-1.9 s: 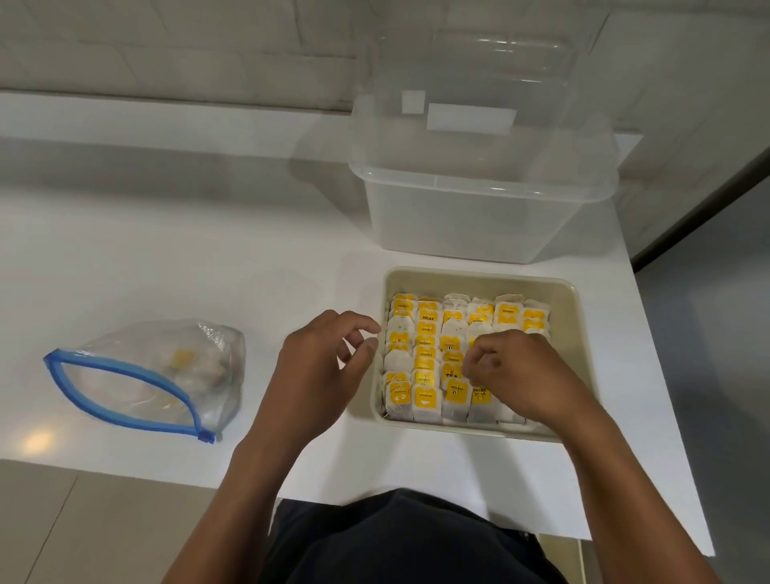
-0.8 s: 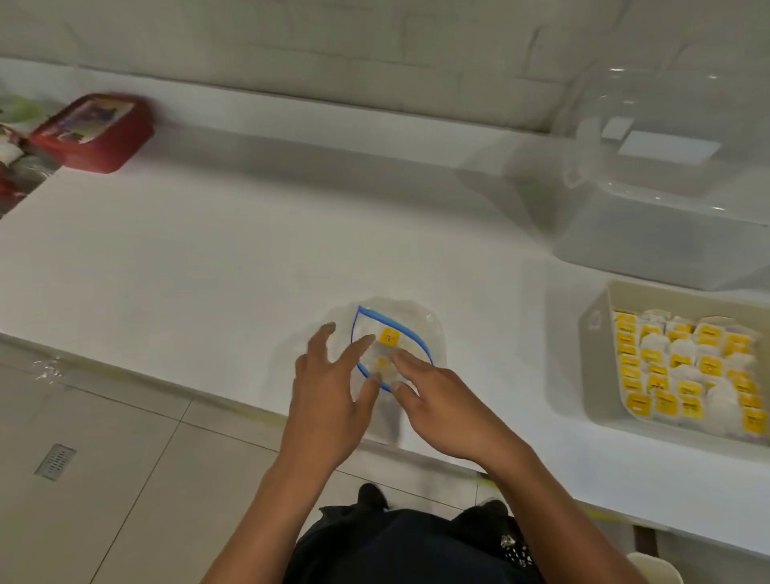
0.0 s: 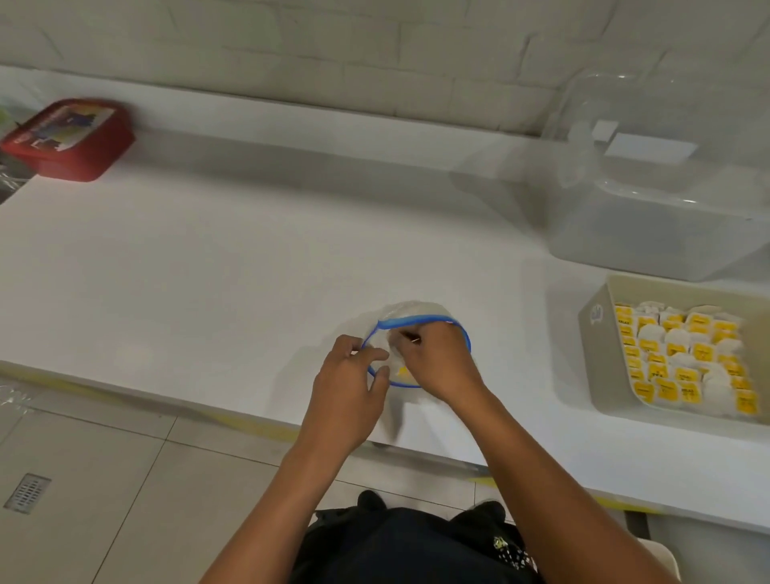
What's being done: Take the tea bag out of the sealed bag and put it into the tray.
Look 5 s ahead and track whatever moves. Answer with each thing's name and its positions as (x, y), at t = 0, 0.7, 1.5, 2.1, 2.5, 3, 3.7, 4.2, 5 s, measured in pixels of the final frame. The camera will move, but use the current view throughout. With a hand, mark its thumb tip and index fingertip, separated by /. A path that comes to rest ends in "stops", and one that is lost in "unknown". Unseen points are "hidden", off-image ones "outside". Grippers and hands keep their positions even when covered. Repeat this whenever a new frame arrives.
clear zip bag with blue seal: (416, 346) (416, 327) (422, 336) (421, 328) stops
white tea bag with yellow tag: (399, 343) (393, 354) (390, 367) (400, 332) (469, 313) (691, 315) (700, 390) (687, 389) (680, 397)
white tea bag with yellow tag: (403, 372) (407, 365) (410, 357) (435, 333) (509, 311) (715, 322) (731, 406) (719, 403) (719, 403)
left hand: (381, 365)/(386, 354) (384, 354)/(384, 353) (385, 364)/(386, 366) (401, 329)/(401, 330) (466, 307)/(470, 313) (671, 303)/(675, 303) (700, 386)/(711, 375) (685, 375)/(689, 374) (676, 381)/(676, 376)
right hand: (400, 333)/(400, 351) (415, 348)/(406, 332) (420, 367)/(423, 357) (450, 325)/(451, 332) (525, 298)/(534, 306) (716, 309)/(717, 295) (726, 394)/(730, 395) (716, 389)/(714, 390) (719, 387)/(720, 387)

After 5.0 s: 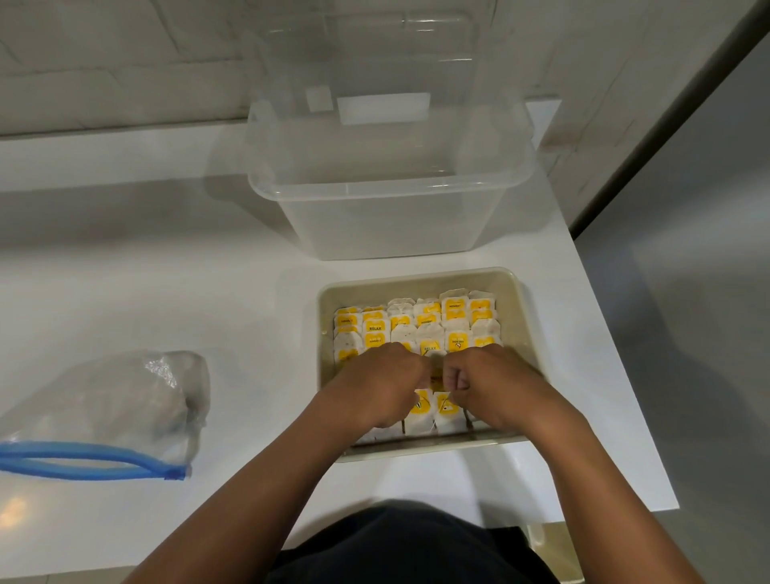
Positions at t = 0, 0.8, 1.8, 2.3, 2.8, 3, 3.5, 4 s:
clear zip bag with blue seal: (111, 417) (111, 417) (111, 417) (111, 417) (111, 417) (111, 417) (137, 434) (154, 426)
left hand: (416, 391)/(422, 382) (426, 418)/(427, 376) (431, 406)/(412, 361) (253, 406)/(257, 403) (1, 517)/outside (29, 489)/outside (2, 480)/outside (67, 458)/(64, 430)
right hand: (454, 389)/(449, 392) (450, 394)/(451, 393) (440, 389)/(459, 386) (275, 399)/(269, 408) (13, 523)/(14, 491) (39, 516)/(38, 473) (133, 426)/(159, 411) (110, 460)/(117, 460)

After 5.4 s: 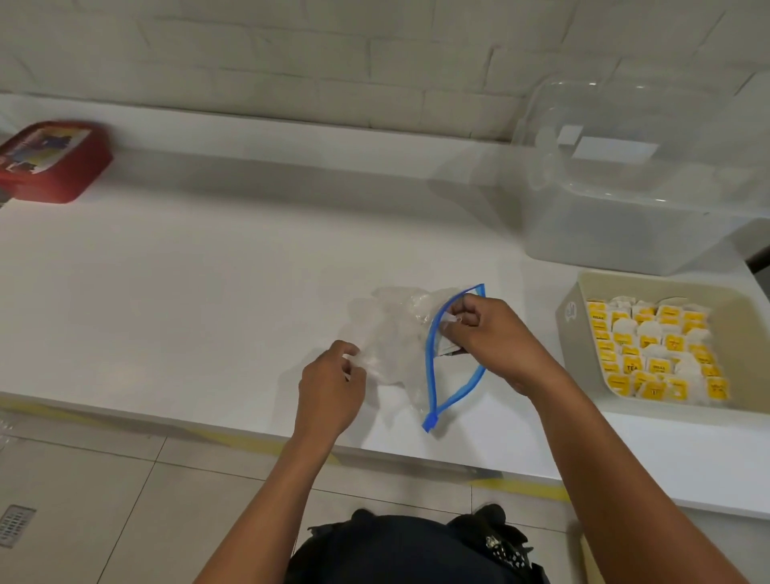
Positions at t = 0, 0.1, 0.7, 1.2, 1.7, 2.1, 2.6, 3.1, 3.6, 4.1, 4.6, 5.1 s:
white tea bag with yellow tag: (448, 337) (441, 341) (441, 355) (436, 356) (445, 348) (427, 348) (399, 341) (398, 324) (462, 313) (656, 301) (728, 351) (716, 388)
white tea bag with yellow tag: hidden hidden hidden hidden hidden hidden hidden (421, 332) (492, 323) (688, 314) (766, 385) (759, 394)
left hand: (356, 367)/(359, 354) (358, 369)/(364, 357) (347, 370)/(349, 350) (429, 359)/(417, 320) (418, 364)/(431, 342) (419, 355)/(421, 351) (395, 344)/(399, 342) (394, 328)/(397, 333) (453, 313)/(454, 310) (630, 301)/(632, 302) (713, 357)/(716, 353) (694, 382)/(696, 378)
right hand: (441, 323)/(437, 318) (437, 331)/(428, 328) (437, 332)/(439, 321) (430, 342)/(438, 332) (444, 338)/(443, 328) (434, 345)/(429, 336) (415, 336)/(410, 332) (415, 340)/(431, 346) (478, 335)/(494, 333) (653, 321)/(667, 316) (757, 382)/(746, 383) (744, 379)/(726, 370)

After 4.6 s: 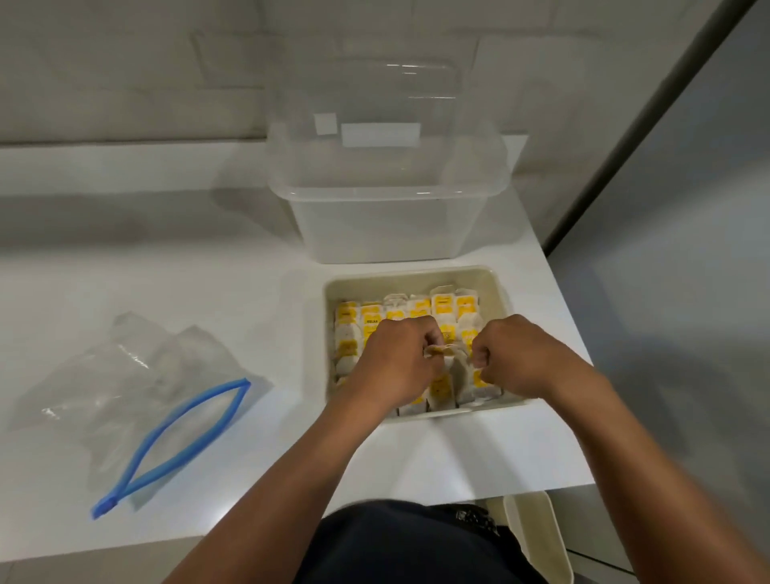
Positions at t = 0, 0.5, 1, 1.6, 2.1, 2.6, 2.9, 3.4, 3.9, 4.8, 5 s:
clear zip bag with blue seal: (138, 403) (138, 403) (138, 403) (138, 403) (138, 403) (138, 403) (138, 403) (138, 403) (138, 403) (173, 422) (179, 415)
white tea bag with yellow tag: (443, 350) (458, 383) stops
white tea bag with yellow tag: (481, 378) (484, 387) (484, 386) (485, 383) (486, 382) (489, 394) (491, 392) (488, 381) (485, 370) stops
left hand: (442, 355)/(443, 351) (447, 377)/(447, 374) (443, 366)/(449, 361) (452, 374)/(447, 368) (449, 372)/(448, 356) (442, 370)/(444, 333) (443, 369)/(446, 329) (349, 346)/(337, 342) (125, 501)/(85, 460) (73, 482)/(63, 485) (61, 454)/(47, 465)
right hand: (490, 369)/(482, 372) (488, 366)/(481, 356) (482, 347)/(474, 346) (487, 353)/(486, 358) (482, 348)/(477, 353) (502, 382)/(501, 372) (504, 373)/(504, 375) (359, 348)/(360, 355) (174, 480)/(183, 485) (159, 429)/(160, 443) (114, 490)/(142, 486)

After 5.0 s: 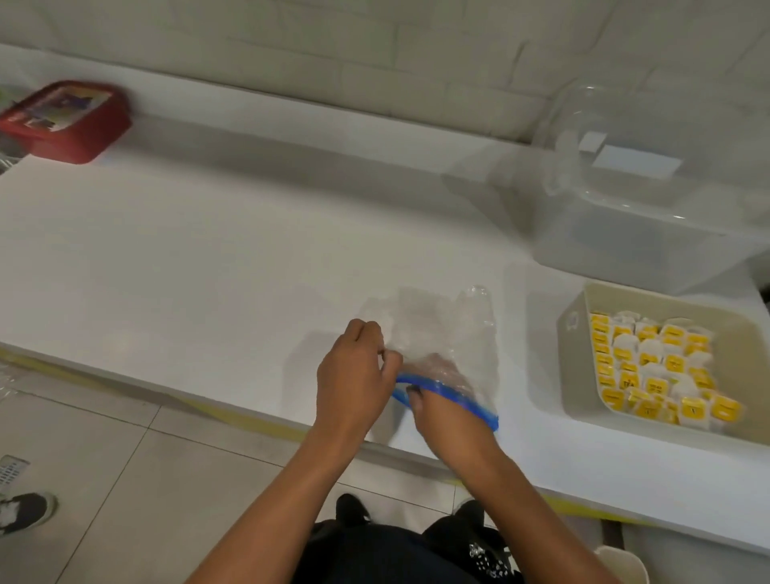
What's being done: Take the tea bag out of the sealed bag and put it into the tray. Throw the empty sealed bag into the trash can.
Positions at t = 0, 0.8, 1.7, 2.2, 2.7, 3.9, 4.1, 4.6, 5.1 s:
clear zip bag with blue seal: (439, 355) (437, 334) (437, 334) (437, 334) (437, 334) (437, 334) (437, 334) (437, 334) (478, 422)
white tea bag with yellow tag: hidden (491, 343) (614, 385) (587, 397) (592, 398) (590, 397) (597, 398) (600, 395) (603, 393)
left hand: (379, 354)/(375, 359) (482, 342)/(486, 347) (613, 369)/(599, 332) (610, 376)/(600, 337) (613, 377)/(600, 340) (611, 375)/(599, 346) (613, 370)/(600, 343) (491, 359)/(481, 297) (493, 397)/(505, 398)
right hand: (405, 397)/(409, 402) (520, 355)/(517, 331) (629, 390)/(658, 393) (606, 401)/(614, 399) (600, 407)/(621, 397) (606, 403)/(596, 405) (615, 388)/(604, 395) (547, 345)/(538, 317) (472, 427)/(487, 352)

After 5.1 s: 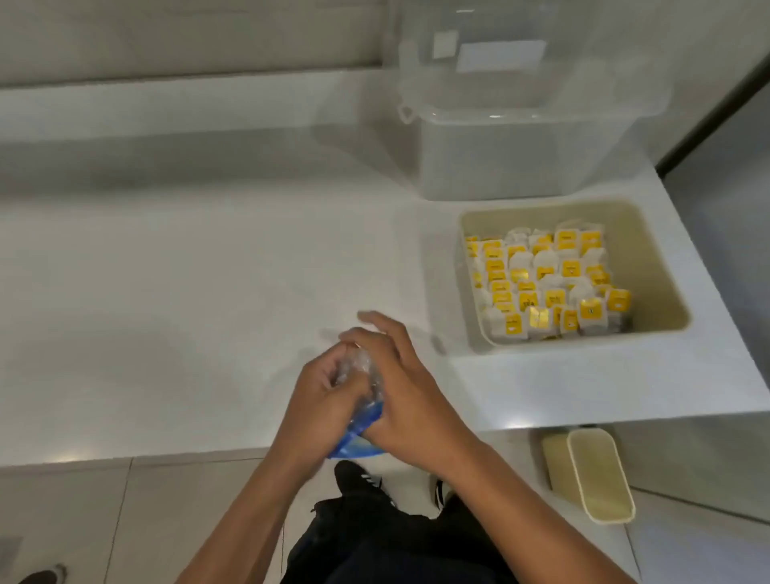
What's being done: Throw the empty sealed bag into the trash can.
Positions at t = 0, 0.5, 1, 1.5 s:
clear zip bag with blue seal: (359, 403) (719, 541) (742, 542) (637, 480)
left hand: (366, 374)/(378, 371) (716, 538)/(632, 460) (714, 496)/(730, 529) (635, 502)/(637, 480)
right hand: (349, 412)/(340, 334) (634, 508)/(671, 491) (689, 545)/(712, 516) (622, 483)/(630, 476)

